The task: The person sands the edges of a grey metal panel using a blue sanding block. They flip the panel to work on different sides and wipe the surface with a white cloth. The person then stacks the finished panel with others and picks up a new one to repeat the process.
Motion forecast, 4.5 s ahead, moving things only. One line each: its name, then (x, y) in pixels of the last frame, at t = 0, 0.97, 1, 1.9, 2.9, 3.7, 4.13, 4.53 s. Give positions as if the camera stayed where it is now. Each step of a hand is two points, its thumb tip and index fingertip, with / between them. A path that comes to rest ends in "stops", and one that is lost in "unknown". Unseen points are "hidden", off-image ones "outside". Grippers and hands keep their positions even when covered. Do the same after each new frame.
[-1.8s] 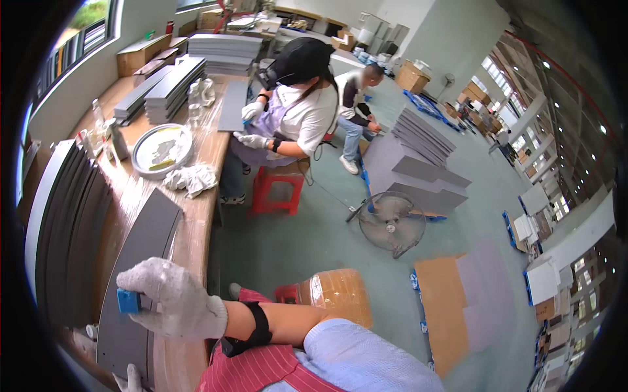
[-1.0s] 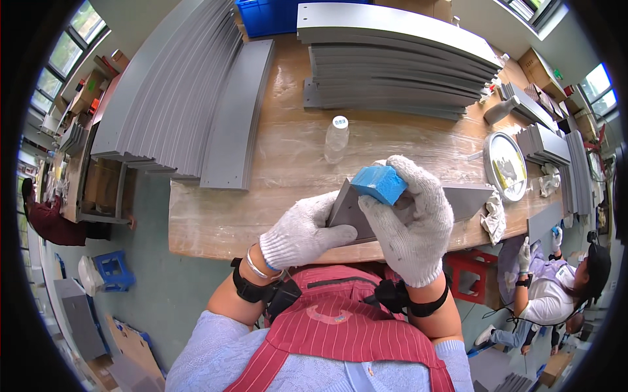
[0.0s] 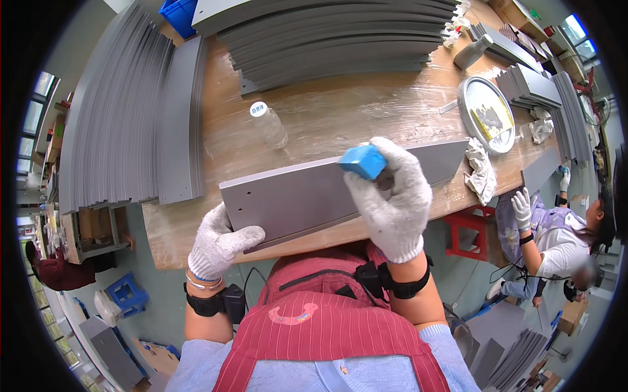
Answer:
long grey panel: (339, 194) (338, 191) (339, 192) (329, 172) (332, 185) (340, 202) (338, 200) (334, 191)
blue sanding block: (362, 162) (435, 143) (441, 144) (309, 83) (343, 54) (469, 154) (463, 148) (458, 143)
left hand: (262, 229)/(257, 202) (218, 232)/(206, 205) (217, 233)/(204, 205) (255, 216)/(257, 174) (248, 224)/(254, 193) (223, 232)/(220, 223) (223, 235)/(219, 220) (226, 228)/(223, 213)
right hand: (351, 175)/(372, 145) (427, 151)/(440, 139) (435, 149)/(447, 139) (310, 120)/(304, 41) (342, 81)/(343, 15) (467, 157)/(473, 143) (465, 152)/(468, 144) (458, 145)/(461, 141)

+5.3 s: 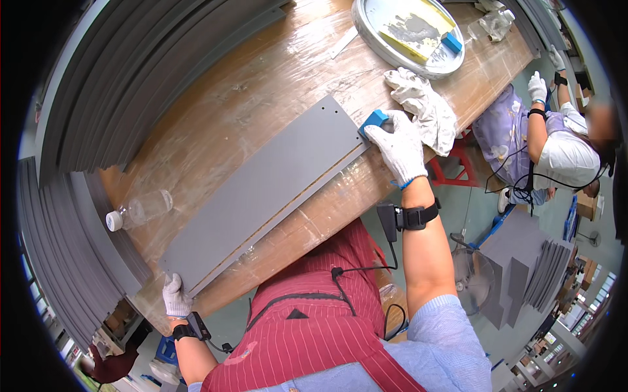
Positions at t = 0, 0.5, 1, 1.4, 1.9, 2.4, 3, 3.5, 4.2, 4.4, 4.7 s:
long grey panel: (265, 196) (259, 192) (259, 193) (264, 194) (268, 194) (261, 197) (212, 241) (176, 283) (151, 306) (125, 340) (164, 353)
blue sanding block: (373, 123) (397, 141) (394, 144) (355, 173) (297, 216) (282, 230) (232, 281) (195, 336) (215, 365) outside (365, 385)
left hand: (176, 275)/(176, 265) (170, 271)/(180, 269) (170, 270)/(179, 270) (172, 271)/(179, 266) (174, 270)/(183, 266) (172, 271)/(180, 264) (154, 288)/(160, 266) (155, 301)/(161, 274) (146, 332)/(130, 293) (145, 358)/(117, 338) (167, 358)/(162, 366)
right hand: (368, 132)/(380, 123) (390, 145)/(404, 135) (388, 144)/(397, 141) (348, 175)/(371, 159) (301, 218)/(308, 200) (285, 230)/(290, 214) (235, 282)/(232, 271) (202, 334)/(185, 336) (214, 351)/(203, 371) outside (328, 386)/(416, 380)

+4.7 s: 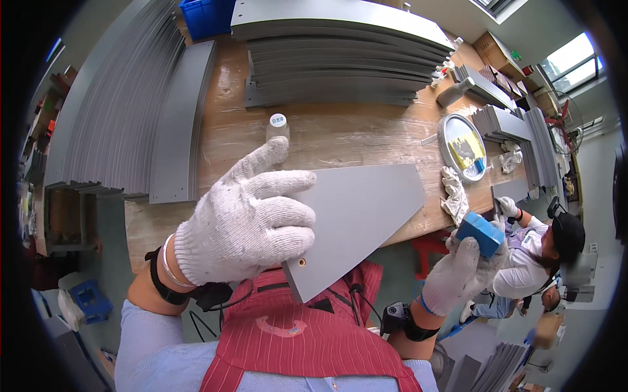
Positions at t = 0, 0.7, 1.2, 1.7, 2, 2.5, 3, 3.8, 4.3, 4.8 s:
long grey panel: (353, 211) (317, 215) (318, 211) (318, 193) (320, 194) (310, 221) (316, 213) (313, 211) (317, 209) (339, 208)
blue sanding block: (480, 234) (288, 163) (281, 153) (287, 277) (345, 236) (294, 174) (325, 164) (331, 163) (402, 151) (437, 182)
left hand: (282, 244)/(303, 237) (295, 216)/(297, 179) (296, 217)/(293, 176) (289, 204)/(286, 166) (258, 185)/(285, 175) (299, 225)/(297, 188) (299, 222)/(298, 184) (289, 213)/(291, 185) (283, 214)/(284, 188) (282, 218)/(281, 194)
right hand: (465, 240)/(495, 229) (289, 190)/(288, 138) (283, 178)/(276, 134) (299, 280)/(280, 255) (333, 255)/(346, 213) (290, 193)/(303, 150) (317, 181)/(334, 145) (324, 173)/(339, 142) (401, 159)/(390, 151) (441, 179)/(433, 178)

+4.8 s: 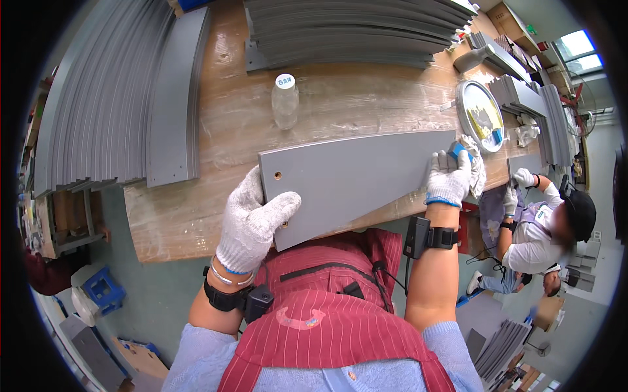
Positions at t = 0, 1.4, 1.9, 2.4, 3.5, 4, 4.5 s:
long grey panel: (361, 181) (358, 174) (359, 178) (343, 190) (333, 191) (332, 184) (324, 175)
blue sanding block: (460, 152) (399, 130) (459, 131) (462, 132) (452, 145) (451, 136) (446, 162)
left hand: (295, 195)/(292, 166) (260, 198)/(254, 170) (234, 193)/(224, 170) (225, 188)/(220, 176) (213, 181)/(209, 176) (219, 173)/(216, 170) (221, 163)/(222, 166)
right hand: (464, 149)/(456, 146) (394, 139)/(406, 122) (455, 133)/(463, 130) (467, 134)/(465, 130) (450, 147)/(454, 142) (449, 140)/(452, 136) (444, 164)/(448, 163)

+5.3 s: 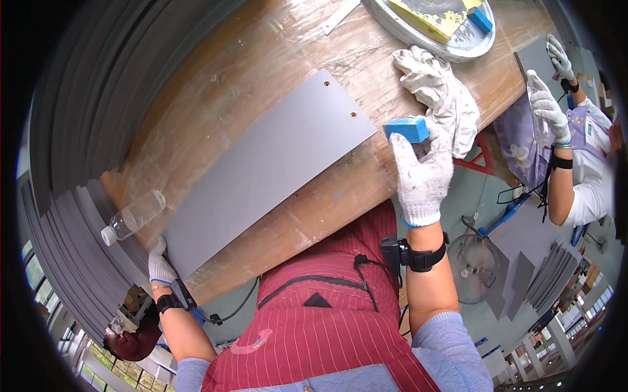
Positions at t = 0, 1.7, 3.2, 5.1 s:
long grey panel: (267, 171) (265, 169) (176, 292) (200, 235)
blue sanding block: (406, 130) (275, 224) (187, 366) (432, 18)
crumpled white cloth: (442, 96) (442, 96) (442, 96) (417, 99)
left hand: (161, 234)/(171, 234) (164, 236)/(172, 233) (139, 288)/(149, 270) (121, 295)/(131, 274)
right hand: (397, 136)/(419, 118) (284, 218)/(291, 203) (201, 351)/(182, 359) (410, 107)/(394, 90)

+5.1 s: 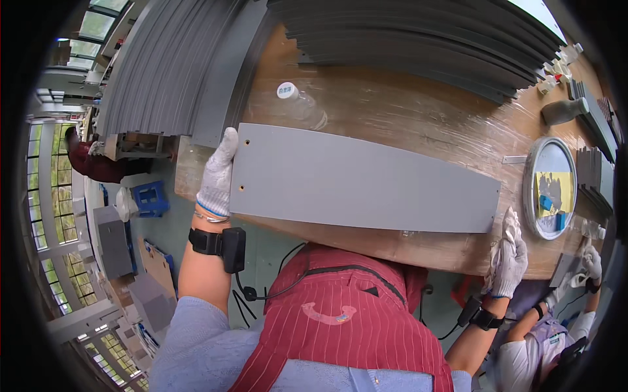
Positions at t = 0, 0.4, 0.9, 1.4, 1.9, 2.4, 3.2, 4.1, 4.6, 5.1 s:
long grey panel: (368, 183) (377, 190) (368, 197) (382, 200) (384, 197) (372, 238) (361, 199) (359, 208) (359, 196) (366, 200)
crumpled white cloth: (508, 233) (223, 165) (481, 192) (436, 179) (518, 216) (536, 263) (454, 192) (488, 197) (454, 179) (471, 180)
left hand: (222, 132)/(258, 133) (212, 144)/(259, 133) (203, 158)/(258, 137) (207, 160)/(256, 136) (227, 183)/(232, 160) (227, 252)/(231, 237) (186, 176)/(247, 154) (202, 239)/(221, 191) (219, 242)/(233, 169) (203, 233)/(214, 175)
right hand: (505, 234)/(505, 220) (255, 201)/(245, 165) (480, 196)/(491, 180) (437, 210)/(450, 186) (509, 224)/(518, 217) (542, 259)/(546, 246) (441, 215)/(458, 197) (478, 211)/(488, 192) (458, 196)/(467, 183) (463, 186)/(474, 185)

